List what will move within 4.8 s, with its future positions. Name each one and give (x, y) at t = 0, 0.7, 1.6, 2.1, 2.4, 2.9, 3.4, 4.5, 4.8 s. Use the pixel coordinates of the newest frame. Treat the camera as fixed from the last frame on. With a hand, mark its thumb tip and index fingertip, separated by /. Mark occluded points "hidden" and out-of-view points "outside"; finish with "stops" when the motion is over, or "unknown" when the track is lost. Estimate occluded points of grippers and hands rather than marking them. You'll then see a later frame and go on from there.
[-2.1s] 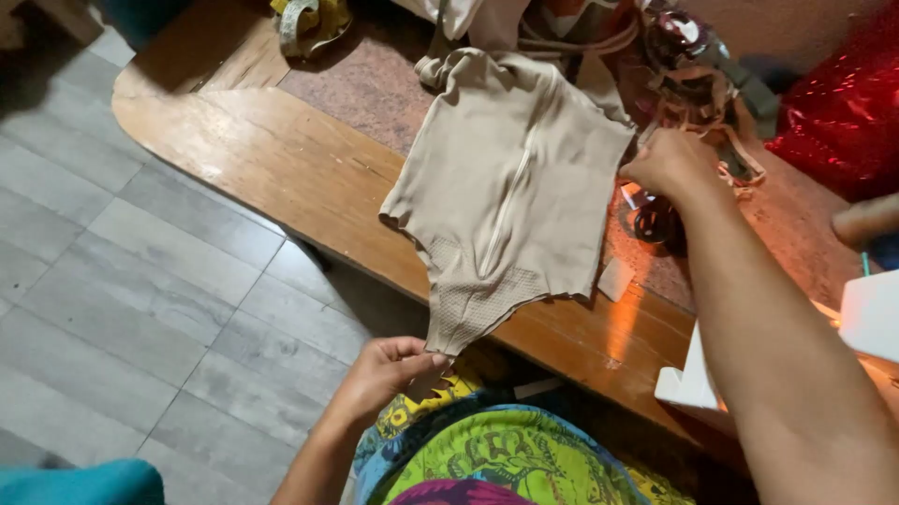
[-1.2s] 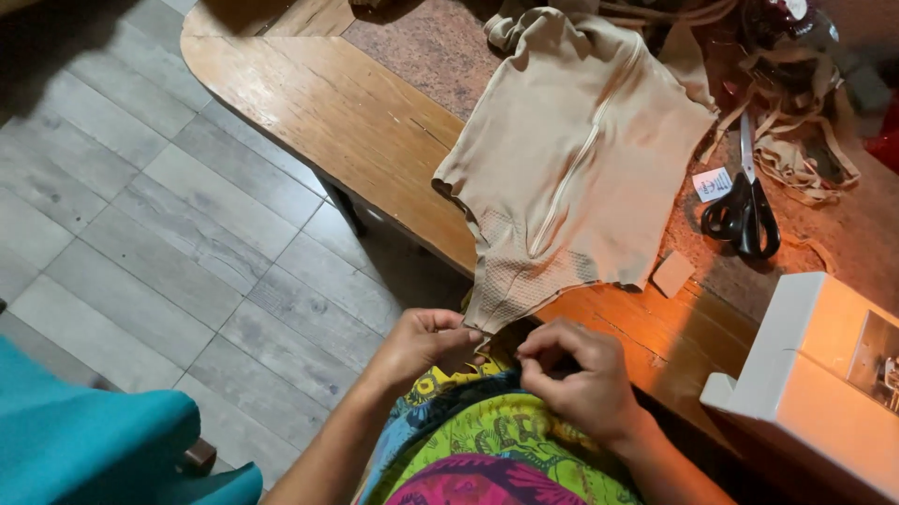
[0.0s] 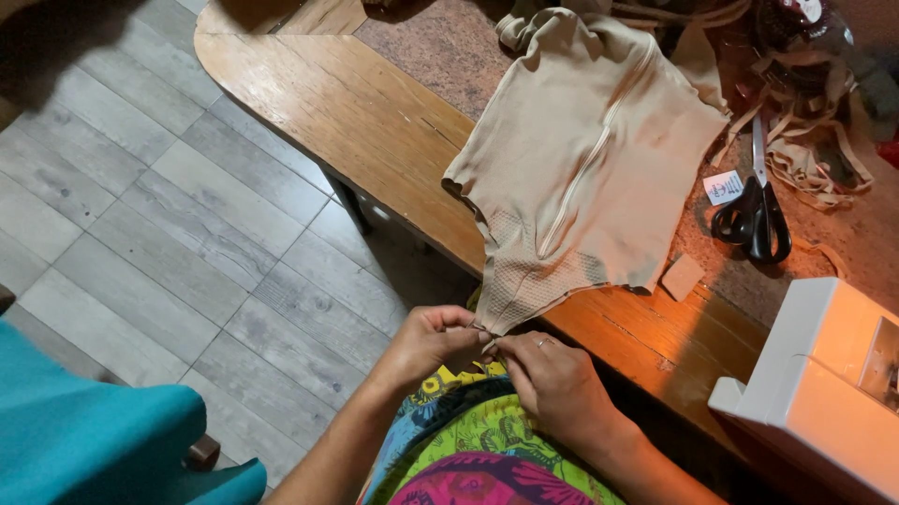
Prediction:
right hand: (507, 362)/(497, 342) (504, 356)/(505, 347) (502, 357)/(500, 342) (499, 357)/(498, 345) (497, 358)/(498, 343) (498, 361)/(496, 348) (495, 358)/(495, 347) (495, 356)/(492, 347) (490, 347)/(482, 338)

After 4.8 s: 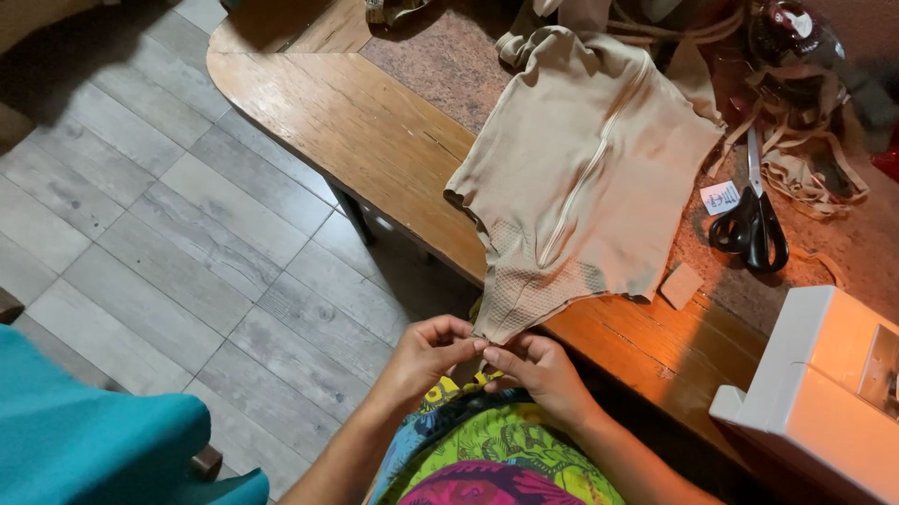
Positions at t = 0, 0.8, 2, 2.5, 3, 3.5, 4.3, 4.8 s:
small beige hook-and-eye fabric patch: (681, 286) (681, 286) (681, 286) (681, 286) (681, 286) hidden hidden (583, 288)
left hand: (481, 342)/(477, 341) (470, 333)/(479, 342) (458, 387)/(459, 376) (454, 403)/(459, 377) (461, 377)/(456, 390) (459, 362)/(454, 375) (526, 330)/(528, 325) (524, 311)/(518, 281)
right hand: (488, 354)/(481, 345) (486, 367)/(485, 349) (467, 357)/(475, 363) (465, 353)/(466, 360) (467, 348)/(469, 352) (666, 303)/(676, 264) (685, 298)/(688, 275) (598, 288)/(590, 274)

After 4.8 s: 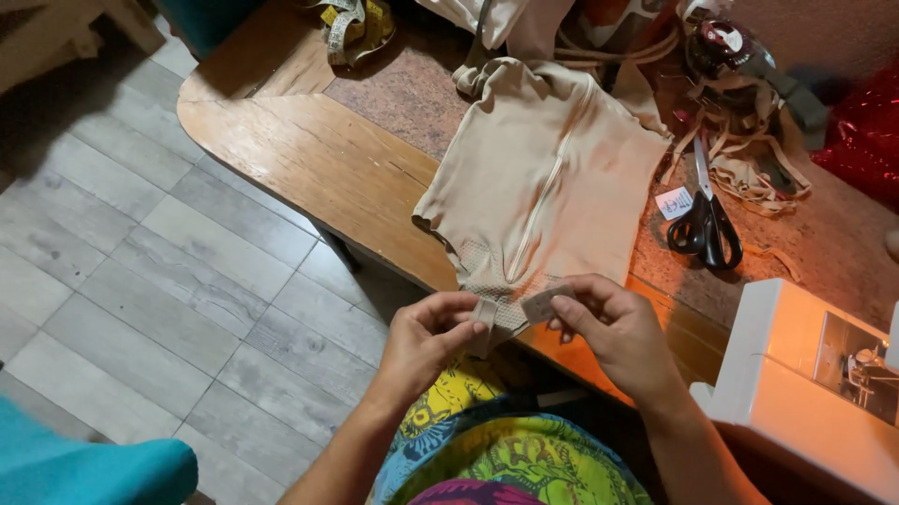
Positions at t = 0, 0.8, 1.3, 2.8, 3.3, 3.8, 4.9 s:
small beige hook-and-eye fabric patch: (545, 303) (504, 284) (502, 285) (500, 282) (506, 285) (505, 289) (513, 284)
left hand: (493, 329)/(486, 301) (492, 320)/(492, 297) (493, 326)/(491, 302) (488, 306)/(484, 301) (464, 294)/(471, 290) (473, 307)/(486, 289) (493, 341)/(494, 324)
right hand: (559, 302)/(551, 289) (503, 289)/(502, 260) (506, 292)/(510, 255) (500, 289)/(509, 257) (495, 305)/(506, 265) (496, 307)/(504, 269) (503, 301)/(510, 267)

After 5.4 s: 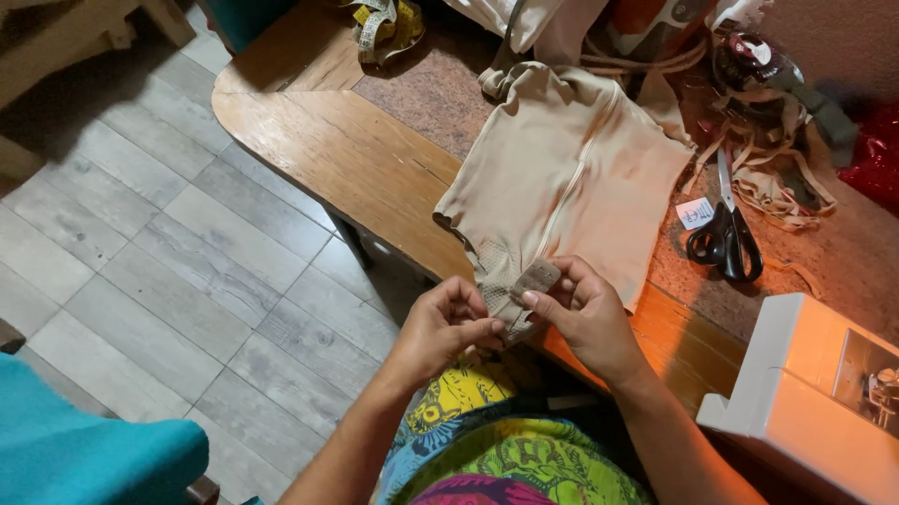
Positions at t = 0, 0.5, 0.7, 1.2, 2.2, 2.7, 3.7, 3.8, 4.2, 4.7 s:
small beige hook-and-eye fabric patch: (535, 282) (537, 282) (536, 281) (536, 281) (532, 279) (526, 296) (489, 352) (488, 352) (487, 350) (478, 352)
left hand: (503, 323)/(488, 310) (509, 329)/(499, 314) (508, 327)/(498, 314) (506, 326)/(496, 315) (513, 322)/(511, 309) (505, 351)/(512, 330) (481, 382)/(489, 368) (481, 375)/(485, 370) (483, 370)/(486, 368) (479, 366)/(485, 376)
right hand: (523, 297)/(530, 269) (528, 293)/(528, 271) (525, 295)/(526, 273) (525, 294)/(527, 272) (522, 296)/(529, 266) (514, 312)/(523, 282) (483, 368)/(488, 342) (483, 367)/(488, 344) (482, 360)/(485, 353) (498, 315)/(501, 301)

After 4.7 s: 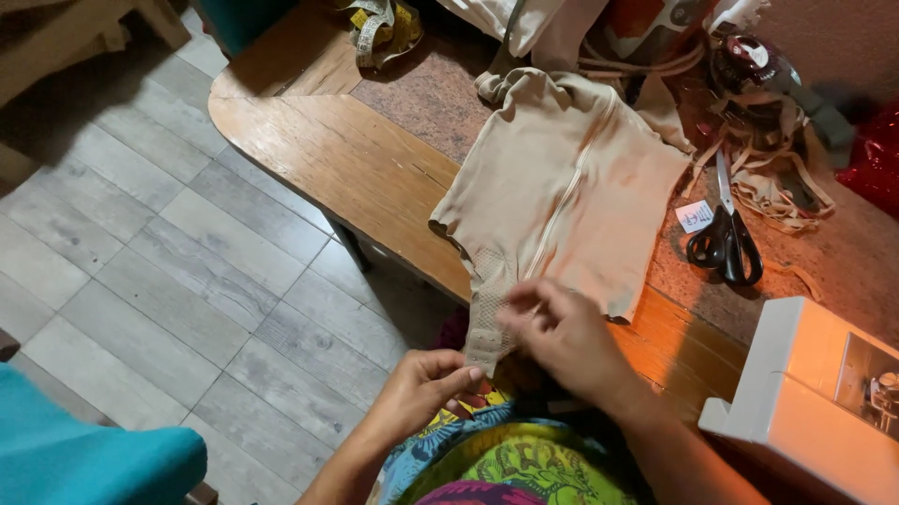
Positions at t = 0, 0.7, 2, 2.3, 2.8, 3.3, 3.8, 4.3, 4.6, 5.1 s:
small beige hook-and-eye fabric patch: (480, 356) (450, 401) (486, 353) (501, 367) (592, 331) (591, 292) (543, 248) (541, 250) (544, 249) (623, 337)
left hand: (481, 371)/(487, 380) (444, 416)/(447, 437) (483, 362)/(491, 370) (491, 393)/(494, 394) (478, 405)/(480, 397) (502, 335)/(483, 347) (485, 347)/(465, 365) (490, 337)/(484, 356) (491, 334)/(480, 353) (488, 333)/(472, 350)
right hand: (500, 319)/(503, 305) (508, 193)/(521, 151) (492, 295)/(489, 275) (506, 371)/(500, 357) (595, 326)/(582, 307) (602, 280)/(584, 268) (542, 265)/(539, 233) (531, 278)/(534, 238) (521, 290)/(535, 235) (629, 332)/(624, 322)

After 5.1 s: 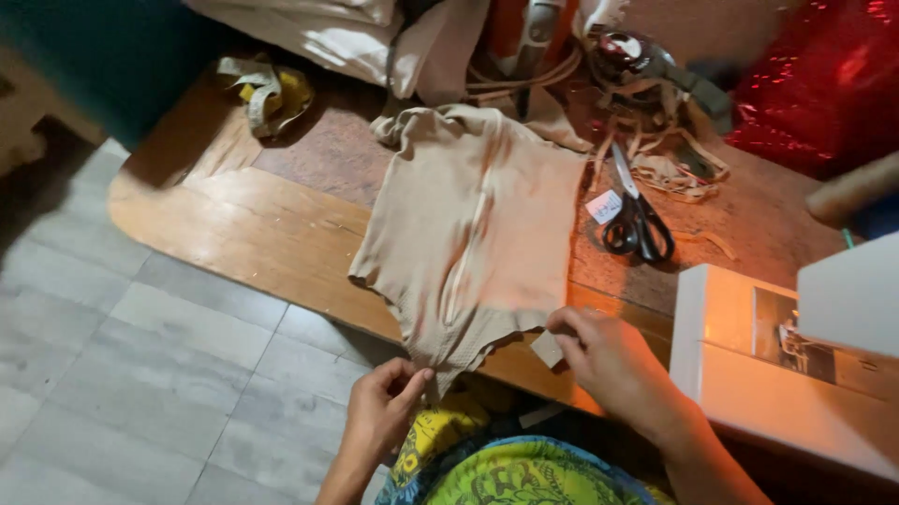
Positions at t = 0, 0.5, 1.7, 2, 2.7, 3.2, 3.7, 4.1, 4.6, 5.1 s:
black-handled scissors: (634, 209) (633, 196) (530, 410) (536, 410) (530, 400) (515, 415) (538, 421) (535, 417) (525, 415) (523, 418)
left hand: (429, 372)/(416, 393) (426, 378)/(424, 393) (464, 359)/(456, 330) (461, 357)/(456, 331) (462, 356)/(456, 333) (463, 355)/(459, 331) (451, 319)/(460, 307) (447, 323)/(449, 313) (456, 318)/(449, 317) (453, 318)/(448, 319)
right hand: (557, 340)/(552, 331) (635, 227)/(641, 209) (572, 426)/(513, 426) (577, 415)/(525, 432) (570, 401)/(508, 413) (549, 459)/(511, 417) (576, 430)/(522, 427) (576, 424)/(517, 425) (565, 425)/(513, 421) (561, 430)/(512, 425)

